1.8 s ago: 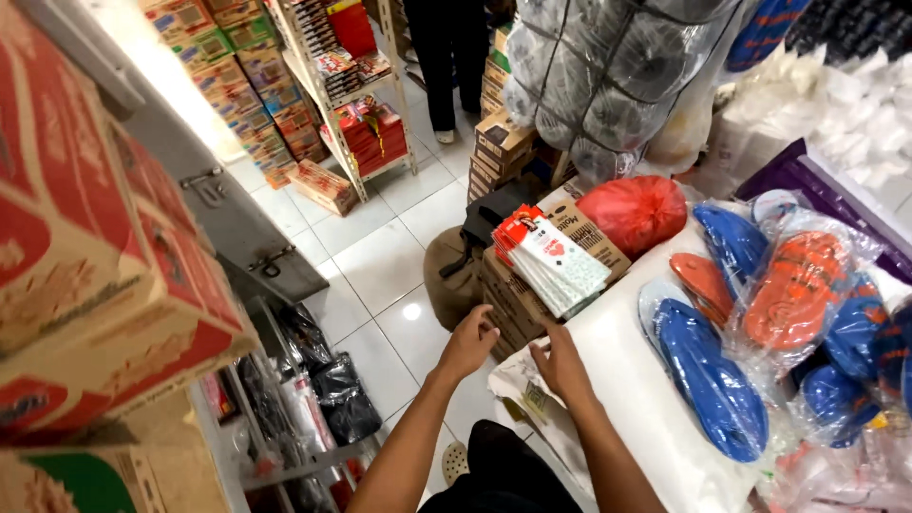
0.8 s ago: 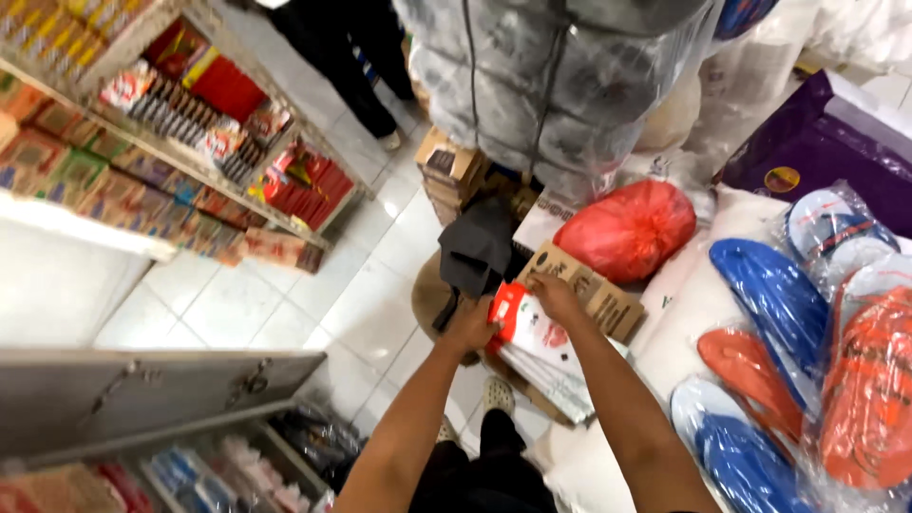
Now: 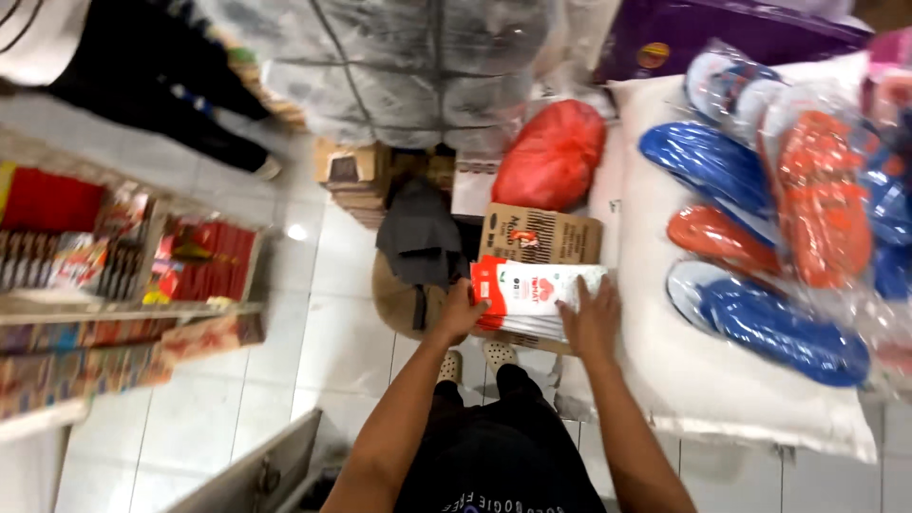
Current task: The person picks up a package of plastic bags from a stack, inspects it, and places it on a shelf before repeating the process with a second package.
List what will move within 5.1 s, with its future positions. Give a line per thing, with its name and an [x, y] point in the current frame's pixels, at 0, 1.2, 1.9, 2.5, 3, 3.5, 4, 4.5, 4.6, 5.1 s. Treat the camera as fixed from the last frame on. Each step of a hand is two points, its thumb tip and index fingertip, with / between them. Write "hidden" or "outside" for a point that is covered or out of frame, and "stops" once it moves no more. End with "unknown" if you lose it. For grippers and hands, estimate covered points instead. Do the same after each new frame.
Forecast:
red and white Tomat plastic bag pack: [544, 289] outside outside outside outside outside outside outside outside outside
left hand: [488, 300]/[475, 285] outside outside outside outside outside outside outside outside outside
right hand: [563, 305]/[580, 282] outside outside outside outside outside outside outside outside outside

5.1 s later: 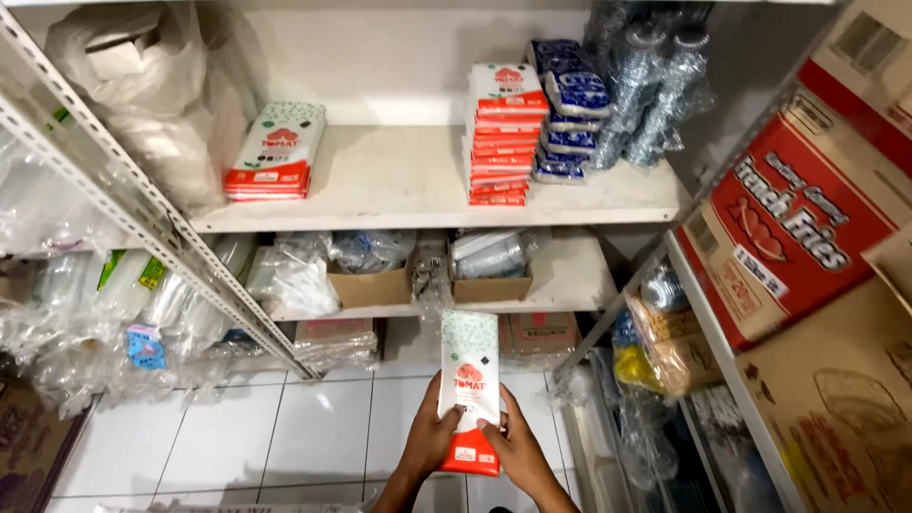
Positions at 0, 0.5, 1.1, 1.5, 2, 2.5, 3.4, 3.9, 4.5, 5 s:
red and white Tomat plastic bag pack: [469, 390] [442, 304] [407, 250] [381, 206] [362, 184] [350, 171] [340, 161] [340, 161] hidden hidden
left hand: [457, 411]/[448, 371] [434, 309]/[424, 283] [398, 246]/[388, 231] [357, 221]/[351, 207] [331, 211]/[329, 199] [327, 212]/[325, 205] [358, 319]/[346, 311] [355, 478]/[334, 479] outside outside
right hand: [481, 421]/[495, 383] [458, 316]/[464, 286] [424, 261]/[433, 236] [391, 233]/[389, 199] [356, 221]/[365, 192] [345, 203]/[348, 179] [376, 294]/[372, 293] [352, 415]/[373, 391] outside outside

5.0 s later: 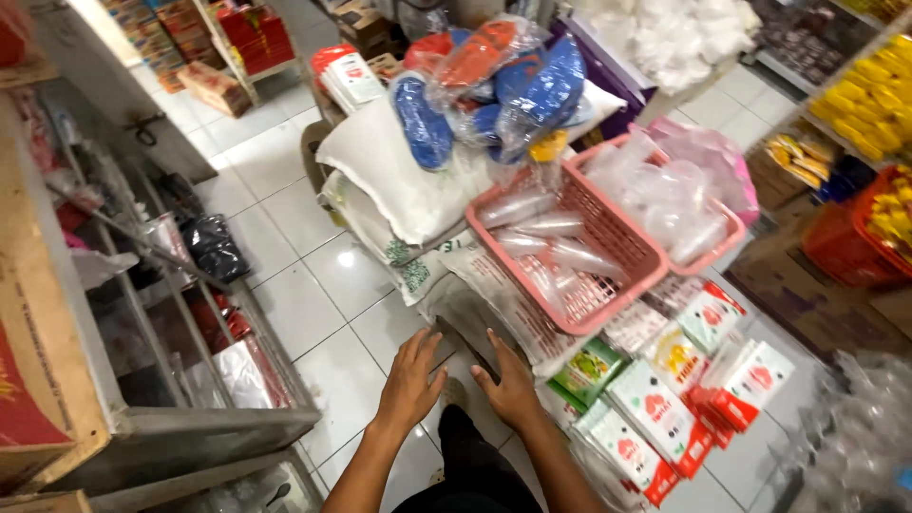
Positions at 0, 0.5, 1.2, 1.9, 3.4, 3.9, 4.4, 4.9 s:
red and white Tomat plastic bag pack: [352, 77] [352, 77] [352, 77] [352, 77] [336, 29] outside outside [260, 64]
left hand: [446, 371]/[436, 337] [384, 215]/[376, 202] [276, 109]/[276, 108] [219, 49]/[227, 55] outside outside outside outside
right hand: [475, 369]/[493, 330] [411, 200]/[413, 178] [295, 106]/[296, 99] [281, 69]/[288, 68] [311, 20]/outside outside outside [278, 55]/[331, 75]

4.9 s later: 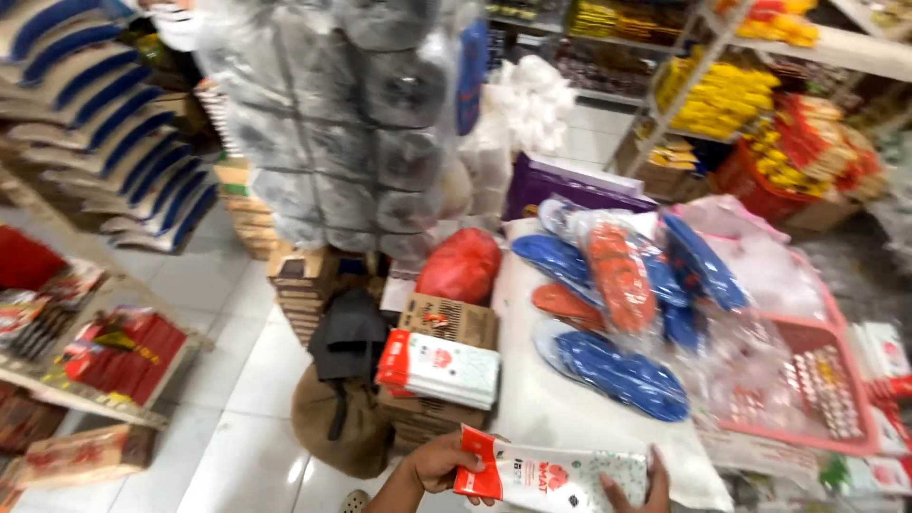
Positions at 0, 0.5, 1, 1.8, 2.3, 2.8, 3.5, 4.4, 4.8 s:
red and white Tomat plastic bag pack: [550, 476] outside outside outside outside outside outside outside outside
left hand: [479, 464]/[503, 448] [632, 501]/[628, 495] outside outside outside outside outside outside outside
right hand: [605, 467]/[649, 440] outside outside outside outside outside outside outside outside

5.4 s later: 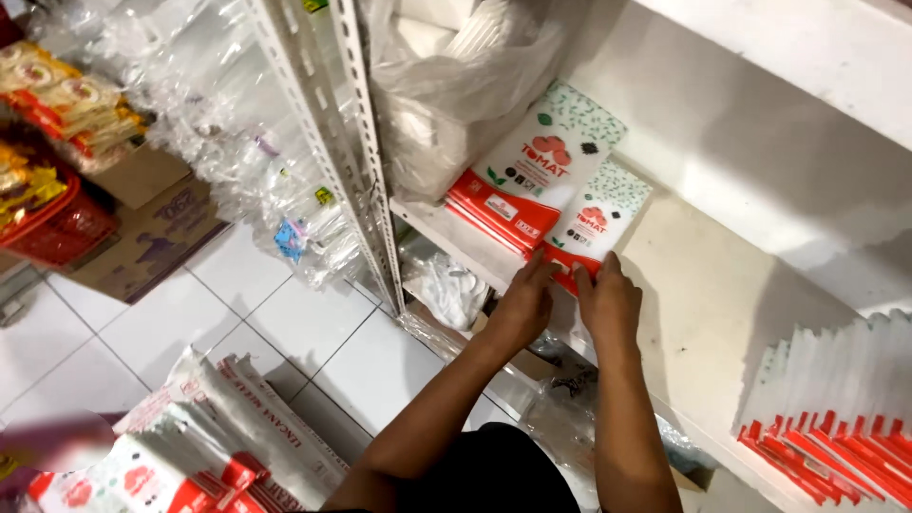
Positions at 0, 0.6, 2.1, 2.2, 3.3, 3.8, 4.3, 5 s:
red and white Tomat plastic bag pack: [593, 225] outside stops
left hand: [542, 297]/[557, 267] [488, 435]/[487, 406] outside outside unknown
right hand: [577, 270]/[600, 273] [514, 385]/[512, 362] outside outside unknown

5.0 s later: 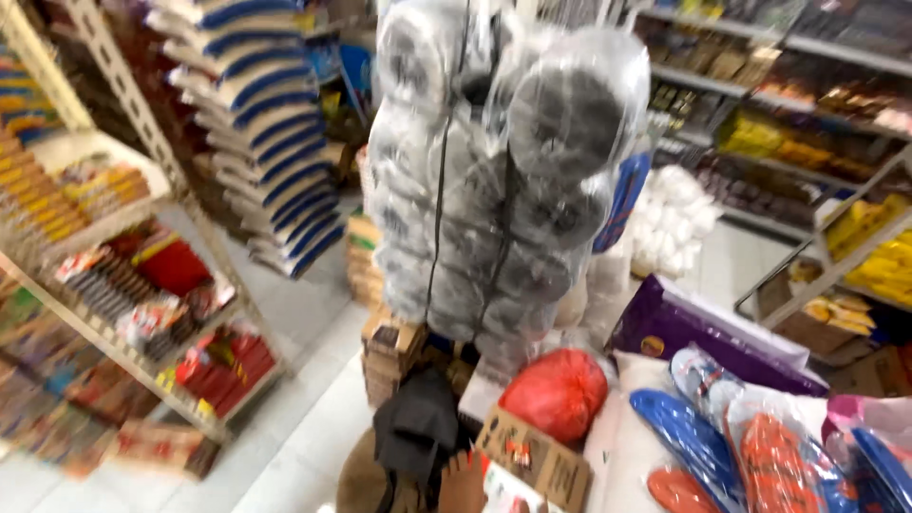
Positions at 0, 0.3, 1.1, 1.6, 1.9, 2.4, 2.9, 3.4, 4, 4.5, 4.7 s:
red and white Tomat plastic bag pack: [516, 494] [543, 484] outside outside outside outside outside outside outside outside outside
left hand: [489, 478]/[480, 439] [505, 443]/[504, 422] outside outside outside outside outside outside outside outside outside
right hand: [506, 485]/[537, 451] [512, 468]/[556, 455] outside outside outside outside unknown

